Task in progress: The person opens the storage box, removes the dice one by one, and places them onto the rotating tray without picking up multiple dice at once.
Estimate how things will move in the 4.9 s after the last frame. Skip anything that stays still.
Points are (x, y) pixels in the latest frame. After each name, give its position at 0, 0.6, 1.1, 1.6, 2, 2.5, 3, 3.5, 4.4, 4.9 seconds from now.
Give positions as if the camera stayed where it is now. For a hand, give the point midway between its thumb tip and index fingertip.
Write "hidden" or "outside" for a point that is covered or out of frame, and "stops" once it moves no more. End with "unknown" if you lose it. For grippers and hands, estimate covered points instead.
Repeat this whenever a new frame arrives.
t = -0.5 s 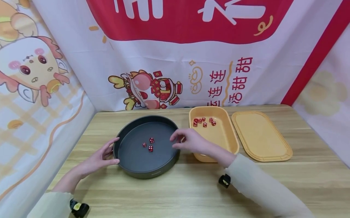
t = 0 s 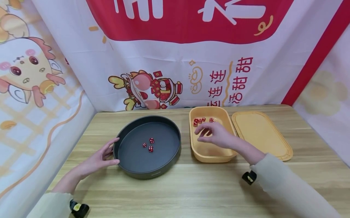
red die with white pips: (214, 123) (214, 123) (214, 123) (210, 126) (209, 127) (209, 129) (206, 129) (198, 128) (169, 137) (158, 139)
right hand: (194, 138) (208, 129) (209, 125) (206, 127) (206, 127) (206, 130) (203, 128) (195, 128) (167, 137) (155, 139)

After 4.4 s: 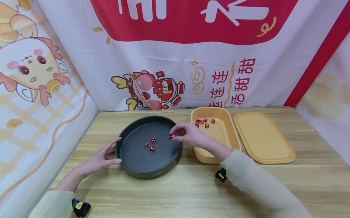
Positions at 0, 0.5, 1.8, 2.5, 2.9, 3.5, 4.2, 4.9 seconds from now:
red die with white pips: (171, 137) (160, 139) (158, 145) stops
right hand: (169, 137) (157, 139) (158, 143) (187, 133) (201, 130) (206, 128) (203, 127) (201, 132)

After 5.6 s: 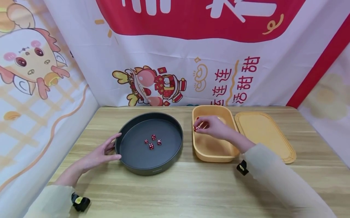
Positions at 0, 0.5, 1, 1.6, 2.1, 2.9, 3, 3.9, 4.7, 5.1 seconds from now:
red die with white pips: (195, 128) (179, 134) (164, 140) (158, 145) stops
right hand: (192, 130) (174, 135) (159, 140) (153, 146) (154, 145) (181, 137) (186, 136) (210, 126) (207, 119) (205, 122)

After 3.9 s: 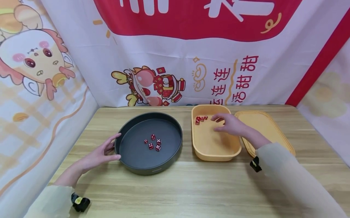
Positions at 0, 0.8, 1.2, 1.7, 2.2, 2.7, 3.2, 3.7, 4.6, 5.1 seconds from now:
red die with white pips: (213, 119) (213, 119) (211, 122) (209, 127) (209, 127) (206, 126) (191, 127) (172, 136) (163, 146) (163, 145)
right hand: (210, 125) (206, 119) (204, 122) (204, 128) (205, 129) (202, 126) (188, 128) (168, 136) (160, 141) (167, 134)

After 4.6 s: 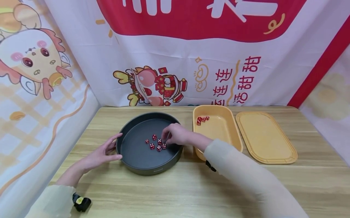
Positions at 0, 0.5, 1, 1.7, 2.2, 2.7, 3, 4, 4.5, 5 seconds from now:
red die with white pips: (203, 120) (203, 120) (203, 120) (203, 120) (203, 120) (205, 124) (206, 127) (186, 130) (169, 133) (153, 138)
right hand: (161, 141) (169, 134) (191, 123) (204, 122) (203, 123) (201, 125) (202, 128) (182, 131) (166, 133) (150, 137)

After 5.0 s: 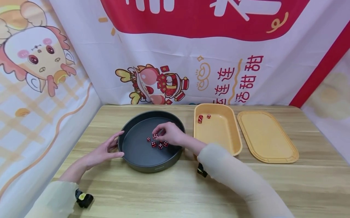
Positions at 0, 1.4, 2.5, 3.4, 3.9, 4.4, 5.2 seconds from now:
red die with white pips: (155, 136) (150, 145) stops
red die with white pips: (208, 116) (208, 116) (208, 116) (208, 116) (207, 127) (205, 126) (187, 121)
right hand: (152, 136) (160, 139) (203, 118) (203, 120) (203, 127) (201, 126) (184, 123)

